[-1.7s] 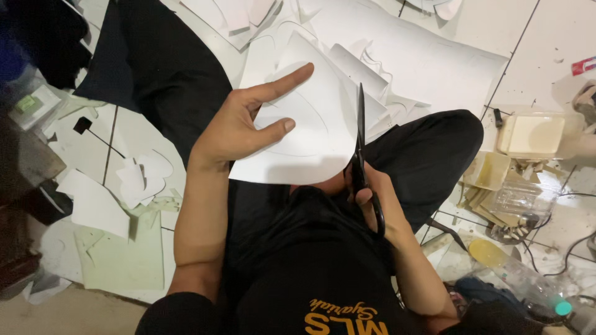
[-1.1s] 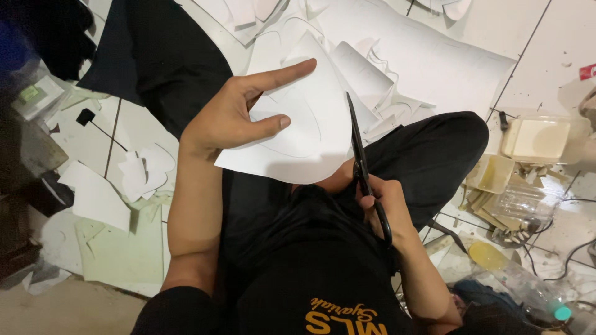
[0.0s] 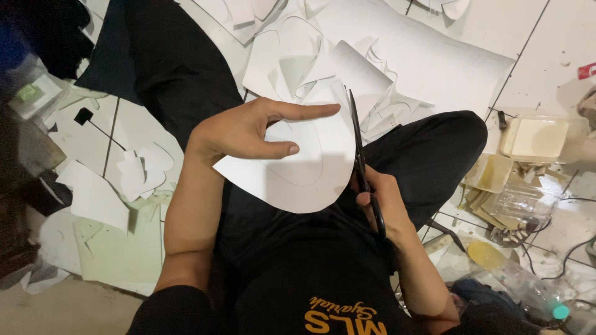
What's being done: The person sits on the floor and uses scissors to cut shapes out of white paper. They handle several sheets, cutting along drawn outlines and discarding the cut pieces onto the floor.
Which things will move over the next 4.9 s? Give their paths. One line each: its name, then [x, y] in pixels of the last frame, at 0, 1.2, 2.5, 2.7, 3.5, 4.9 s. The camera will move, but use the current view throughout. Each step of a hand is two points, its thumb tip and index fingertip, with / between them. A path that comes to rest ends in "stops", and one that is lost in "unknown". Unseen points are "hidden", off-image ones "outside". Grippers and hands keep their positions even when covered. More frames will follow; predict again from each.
large black scissors: [361, 166] [462, 109] [405, 146] [347, 177] [350, 176] [453, 113]
rounded white paper sheet with drawn outline: [298, 160] [341, 144] [318, 42] [340, 46] [370, 58] [336, 110]
left hand: [297, 155]/[331, 117] [298, 147]/[325, 91] [296, 88]/[287, 56] [303, 95]/[293, 58] [326, 125]/[323, 89] [306, 100]/[318, 76]
right hand: [360, 203]/[360, 200] [387, 142]/[400, 134] [386, 192]/[368, 167] [349, 222]/[326, 185] [352, 228]/[351, 211] [367, 140]/[395, 138]

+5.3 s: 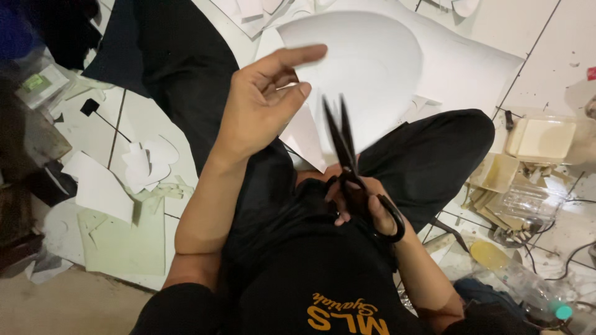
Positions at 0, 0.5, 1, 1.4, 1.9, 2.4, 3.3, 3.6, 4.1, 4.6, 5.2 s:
large black scissors: [350, 171] [346, 169] [355, 165] [354, 164] [352, 158] [355, 160] [358, 169] [358, 174] [370, 171] [372, 173] [372, 180]
rounded white paper sheet with drawn outline: [361, 79] [376, 77] [395, 91] [391, 91] [388, 92] [399, 95] [386, 102] [377, 113] [398, 97] [420, 69] [431, 63]
left hand: [308, 91]/[319, 58] [322, 107]/[328, 73] [323, 119]/[337, 58] [327, 103]/[348, 42] [328, 116]/[355, 53] [335, 120]/[364, 51] [329, 98]/[334, 66] [328, 129]/[369, 95] [334, 106]/[341, 76] [334, 120]/[358, 62] [340, 141]/[363, 72]
right hand: [375, 203]/[330, 193] [374, 200]/[322, 197] [395, 213]/[342, 208] [383, 207]/[344, 219] [383, 202]/[336, 196] [389, 216]/[344, 192] [393, 222]/[370, 227] [405, 223]/[368, 223] [418, 220]/[379, 223] [414, 232]/[375, 232] [386, 240]/[373, 217]

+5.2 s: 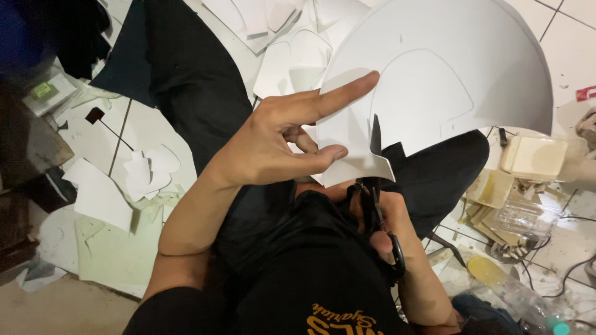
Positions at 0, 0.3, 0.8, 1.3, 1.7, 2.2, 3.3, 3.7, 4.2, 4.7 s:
large black scissors: [372, 191] [373, 188] [387, 160] [381, 160] [383, 168] [367, 172] [371, 176] [376, 183] [376, 191] [384, 218]
rounded white paper sheet with drawn outline: [428, 82] [431, 77] [433, 52] [425, 54] [417, 60] [398, 88] [402, 96] [406, 103] [400, 98] [399, 112]
left hand: [343, 152]/[365, 89] [346, 157]/[365, 89] outside/[435, 275] unknown
right hand: [386, 249]/[372, 228] [383, 244]/[367, 235] [377, 208]/[378, 207] [379, 209]/[372, 201] [390, 218]/[378, 206] [390, 209]/[359, 213] [381, 206]/[363, 211] [385, 203]/[363, 216] [387, 207]/[359, 215] [369, 191]/[358, 147]

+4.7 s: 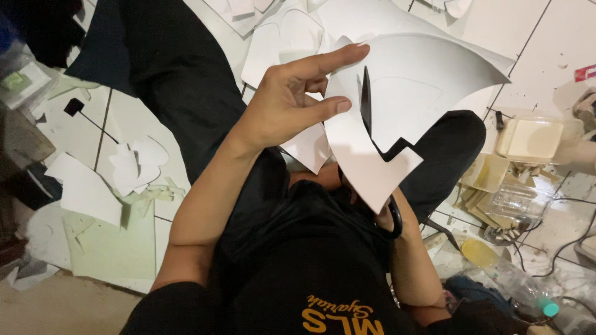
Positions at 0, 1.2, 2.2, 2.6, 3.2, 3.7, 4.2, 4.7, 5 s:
large black scissors: [380, 210] [369, 187] [366, 178] [368, 176] [370, 169] [375, 184] [373, 178] [371, 168] [368, 177]
rounded white paper sheet with drawn outline: [396, 100] [402, 106] [399, 97] [404, 93] [409, 81] [409, 93] [407, 85] [402, 78] [373, 92]
left hand: [350, 109]/[358, 58] [348, 111]/[359, 62] [346, 111]/[357, 53] [351, 117]/[352, 56] [348, 109]/[340, 65] [352, 122]/[351, 59] [356, 122]/[348, 56] [358, 123]/[344, 58] [337, 105]/[328, 50]
right hand: [365, 184]/[352, 136] [389, 202]/[355, 203] [401, 204]/[355, 195] [395, 206]/[338, 168] [402, 206]/[366, 216] [409, 215]/[341, 186] [397, 212]/[354, 171] [391, 208]/[364, 206] [374, 202]/[358, 209]

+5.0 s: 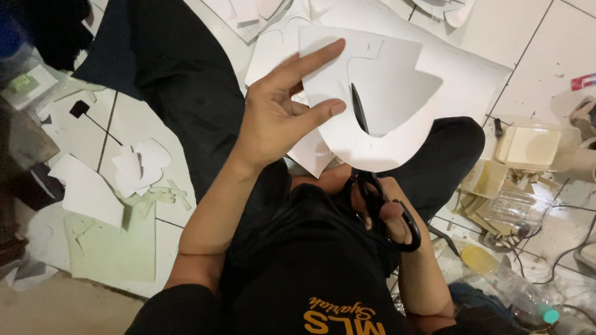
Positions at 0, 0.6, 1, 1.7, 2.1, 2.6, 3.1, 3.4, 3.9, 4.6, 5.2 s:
large black scissors: [371, 181] [371, 185] [371, 184] [372, 126] [373, 199] [374, 122] [374, 120] [372, 178] [372, 172] stops
rounded white paper sheet with drawn outline: [377, 98] [377, 106] [378, 107] [379, 117] [373, 138] [373, 157] [402, 159] [410, 140] [419, 132] [419, 129] [395, 137]
left hand: [343, 109]/[335, 57] [353, 125]/[344, 68] [353, 126]/[343, 64] [355, 127]/[338, 63] [339, 100]/[331, 83] [349, 114]/[353, 95] [350, 112]/[343, 106] [353, 116]/[332, 111] [362, 126]/[363, 90] [365, 129]/[359, 88] [360, 115]/[363, 69]
right hand: [377, 205]/[360, 212] [388, 217]/[348, 193] [378, 211]/[363, 212] [385, 212]/[361, 213] [363, 194]/[349, 178] [380, 180]/[355, 176] [400, 205]/[360, 208] [400, 205]/[357, 203] [396, 212]/[356, 208] [383, 213]/[355, 202] [383, 214]/[353, 207]

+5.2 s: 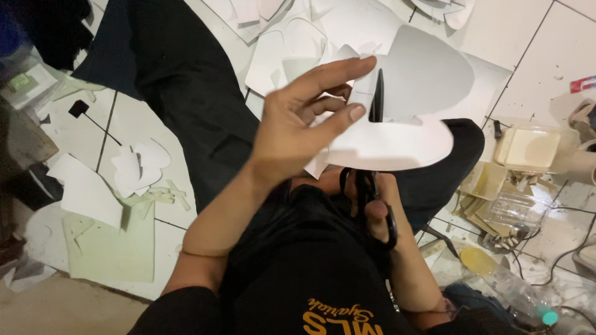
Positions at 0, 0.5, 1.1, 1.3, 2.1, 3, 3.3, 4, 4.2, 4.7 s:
large black scissors: [369, 175] [362, 158] [377, 183] [376, 167] [469, 97] [411, 89] [402, 101] [407, 97] [416, 95] [406, 89]
rounded white paper sheet with drawn outline: [396, 138] [341, 158] [341, 143] [338, 104] [389, 98] [399, 61] hidden hidden hidden hidden
small arch-shaped white paper cutout: hidden hidden hidden [359, 68] [300, 55] [288, 65] [244, 72] [161, 146] [141, 163] [141, 163]
left hand: [362, 115]/[365, 69] [325, 121]/[363, 101] [331, 106]/[359, 80] [324, 85]/[343, 47] [288, 69]/[287, 57] [289, 73]/[286, 71] [234, 79]/[226, 64] [135, 149]/[96, 148] [207, 80]/[198, 70] [312, 110]/[308, 112]
right hand: [384, 215]/[354, 208] [386, 222]/[372, 156] [371, 201]/[384, 209] [382, 197]/[377, 197] [402, 112]/[424, 113] [388, 100]/[392, 105] [383, 104]/[384, 107] [389, 105]/[392, 111] [400, 98]/[403, 110] [387, 110]/[392, 110]

